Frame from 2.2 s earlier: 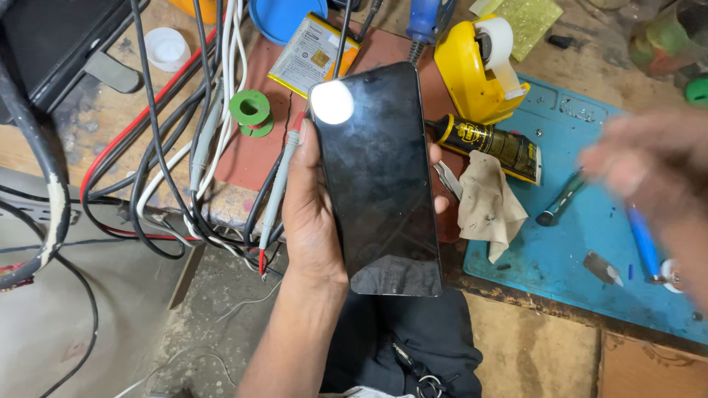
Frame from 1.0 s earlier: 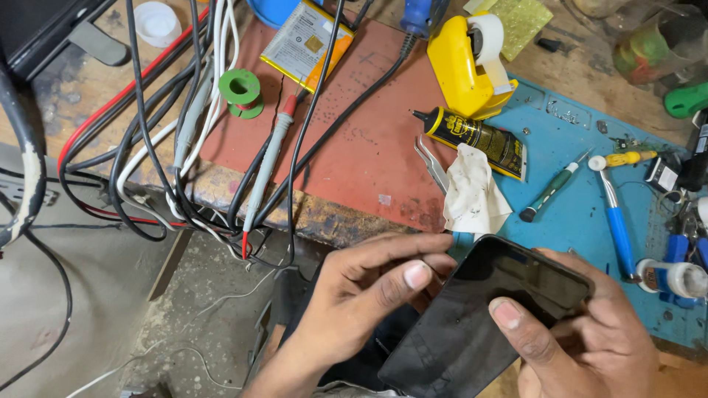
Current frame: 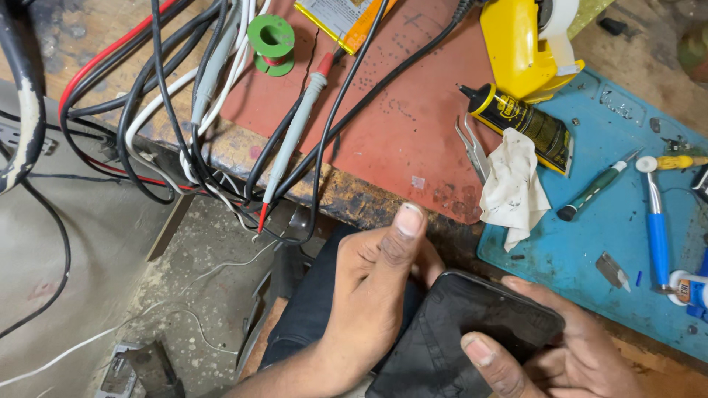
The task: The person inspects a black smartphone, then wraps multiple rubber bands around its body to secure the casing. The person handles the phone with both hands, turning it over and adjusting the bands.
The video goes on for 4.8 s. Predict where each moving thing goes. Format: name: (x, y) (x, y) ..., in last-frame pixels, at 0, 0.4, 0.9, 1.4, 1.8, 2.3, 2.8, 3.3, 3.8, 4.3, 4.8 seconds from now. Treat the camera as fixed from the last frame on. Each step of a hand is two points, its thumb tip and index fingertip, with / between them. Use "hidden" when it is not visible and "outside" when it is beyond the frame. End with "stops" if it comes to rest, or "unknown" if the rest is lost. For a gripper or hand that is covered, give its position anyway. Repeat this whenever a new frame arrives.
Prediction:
black smartphone: (465, 345) (470, 335) (484, 333) (497, 322) (504, 312) (475, 330) (432, 350) (431, 353) (431, 344) (434, 345) (423, 354)
left hand: (418, 233)/(433, 282) (417, 259)/(435, 273) (439, 304)/(466, 261) (430, 355)/(429, 307) (390, 313)/(417, 303) (389, 296)/(397, 329) (411, 330)/(407, 271) (407, 325)/(408, 288) (407, 330)/(406, 292) (410, 350)/(402, 308) (420, 379)/(419, 342)
right hand: (493, 340)/(523, 284) (490, 333)/(506, 270) (519, 324)/(525, 269) (532, 306)/(557, 255) (534, 288)/(560, 252) (498, 315)/(529, 264) (457, 347)/(474, 282) (492, 340)/(497, 300) (502, 338)/(510, 322) (493, 350)/(508, 337) (480, 364)/(495, 348)

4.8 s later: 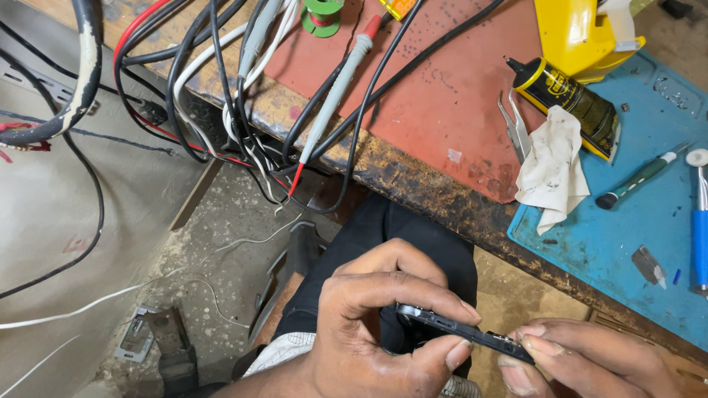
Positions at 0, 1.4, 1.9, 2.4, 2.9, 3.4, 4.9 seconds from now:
black smartphone: (456, 332) (448, 326) (455, 331) (458, 319) (454, 317) (443, 332) (450, 328)
left hand: (459, 351)/(462, 314) (451, 331)/(453, 267) (449, 309)/(458, 262) (462, 325)/(461, 275) (450, 319)/(450, 271) (445, 302)/(456, 270) (461, 331)/(452, 299)
right hand: (509, 351)/(529, 336) (528, 333)/(542, 322) (538, 329)/(540, 305) (524, 316)/(556, 297) (514, 330)/(544, 296) (513, 319)/(522, 290) (510, 343)/(541, 311)

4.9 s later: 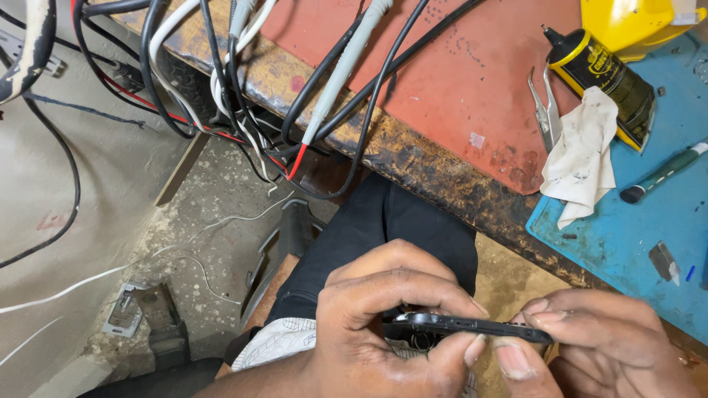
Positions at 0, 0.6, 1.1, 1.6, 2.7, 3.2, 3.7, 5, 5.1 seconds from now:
black smartphone: (459, 328) (456, 323) (451, 321) (450, 322) (451, 321) (450, 323) (451, 324) (515, 318) (605, 286)
left hand: (476, 339)/(469, 305) (471, 346)/(455, 303) (465, 340)/(452, 302) (459, 341)/(446, 304) (460, 343)/(454, 300) (462, 342)/(451, 303) (460, 347)/(453, 302) (497, 308)/(503, 263) (560, 300)/(566, 240)
right hand: (519, 343)/(556, 313) (505, 341)/(538, 330) (500, 343)/(542, 328) (496, 341)/(534, 329) (506, 337)/(543, 325) (502, 346)/(547, 329) (501, 347)/(540, 331) (548, 309)/(595, 299) (570, 294)/(621, 280)

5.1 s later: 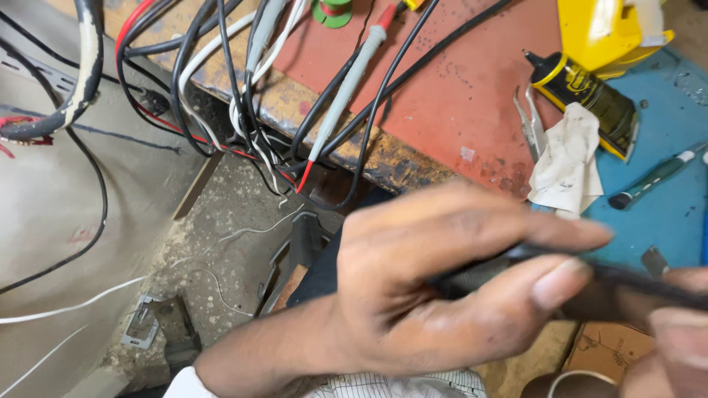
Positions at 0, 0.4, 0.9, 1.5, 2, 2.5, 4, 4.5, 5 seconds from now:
black smartphone: (592, 287) (621, 148) (668, 135) (659, 140) (660, 141) outside (698, 177) (664, 193) (653, 210)
left hand: (535, 297)/(540, 243) outside outside/(704, 11) outside/(687, 91) outside/(686, 89) (701, 137)/outside (615, 181)/(633, 127) (632, 198)/(638, 133) (602, 197)/(617, 144)
right hand: (568, 298)/(616, 283) (629, 244)/(687, 222) (693, 202)/outside outside outside outside outside outside outside

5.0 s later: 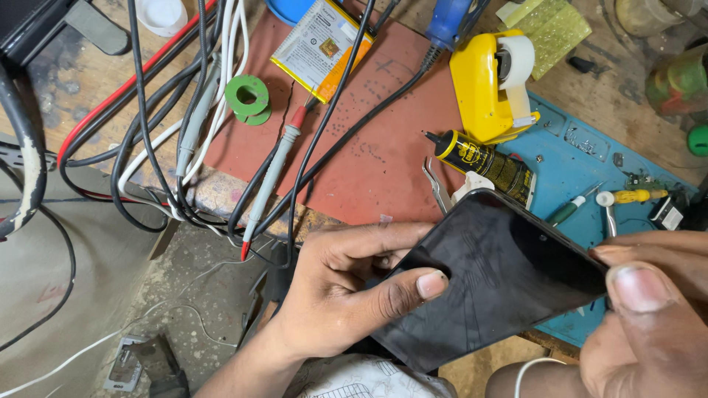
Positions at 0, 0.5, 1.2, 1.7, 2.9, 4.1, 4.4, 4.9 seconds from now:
black smartphone: (487, 279) (444, 201) (508, 302) (512, 314) (494, 322) (500, 300) stops
left hand: (429, 288)/(444, 238) (400, 215)/(406, 170) (383, 235)/(415, 215) (388, 285)/(413, 261) (384, 279)/(409, 265) (364, 259)/(396, 247) (378, 276)/(399, 242) (379, 278)/(397, 248)
right hand: (594, 294)/(633, 253) (432, 260)/(478, 190) (558, 311)/(567, 260) (560, 323)/(567, 274) (552, 305)/(578, 254) (558, 316)/(559, 261) (558, 326)/(551, 271) (555, 303)/(570, 250)

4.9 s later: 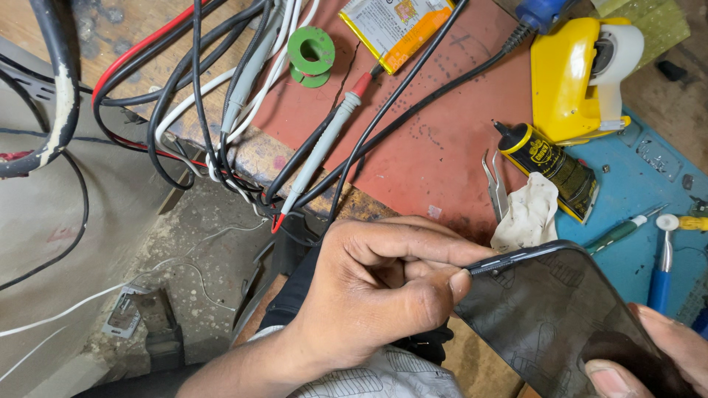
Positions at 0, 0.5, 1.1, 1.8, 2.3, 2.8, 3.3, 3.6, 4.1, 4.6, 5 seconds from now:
black smartphone: (564, 327) (564, 327) (555, 332) (543, 334) (542, 334) (541, 335) (540, 277) (561, 235) (505, 206) (502, 199) (496, 198)
left hand: (456, 289)/(484, 259) (454, 290)/(478, 258) (457, 288)/(477, 266) (453, 286)/(479, 267) (456, 284)/(483, 249) (457, 282)/(480, 263) (485, 286)/(478, 183) (538, 294)/(502, 183) (509, 227)/(503, 156) (508, 216)/(509, 143) (498, 224)/(504, 147)
right hand: (601, 332)/(632, 281) (600, 332)/(631, 282) (600, 331)/(632, 284) (594, 329)/(628, 289) (591, 328)/(622, 290) (594, 333)/(623, 297) (553, 311)/(593, 262) (561, 289)/(630, 252) outside outside outside

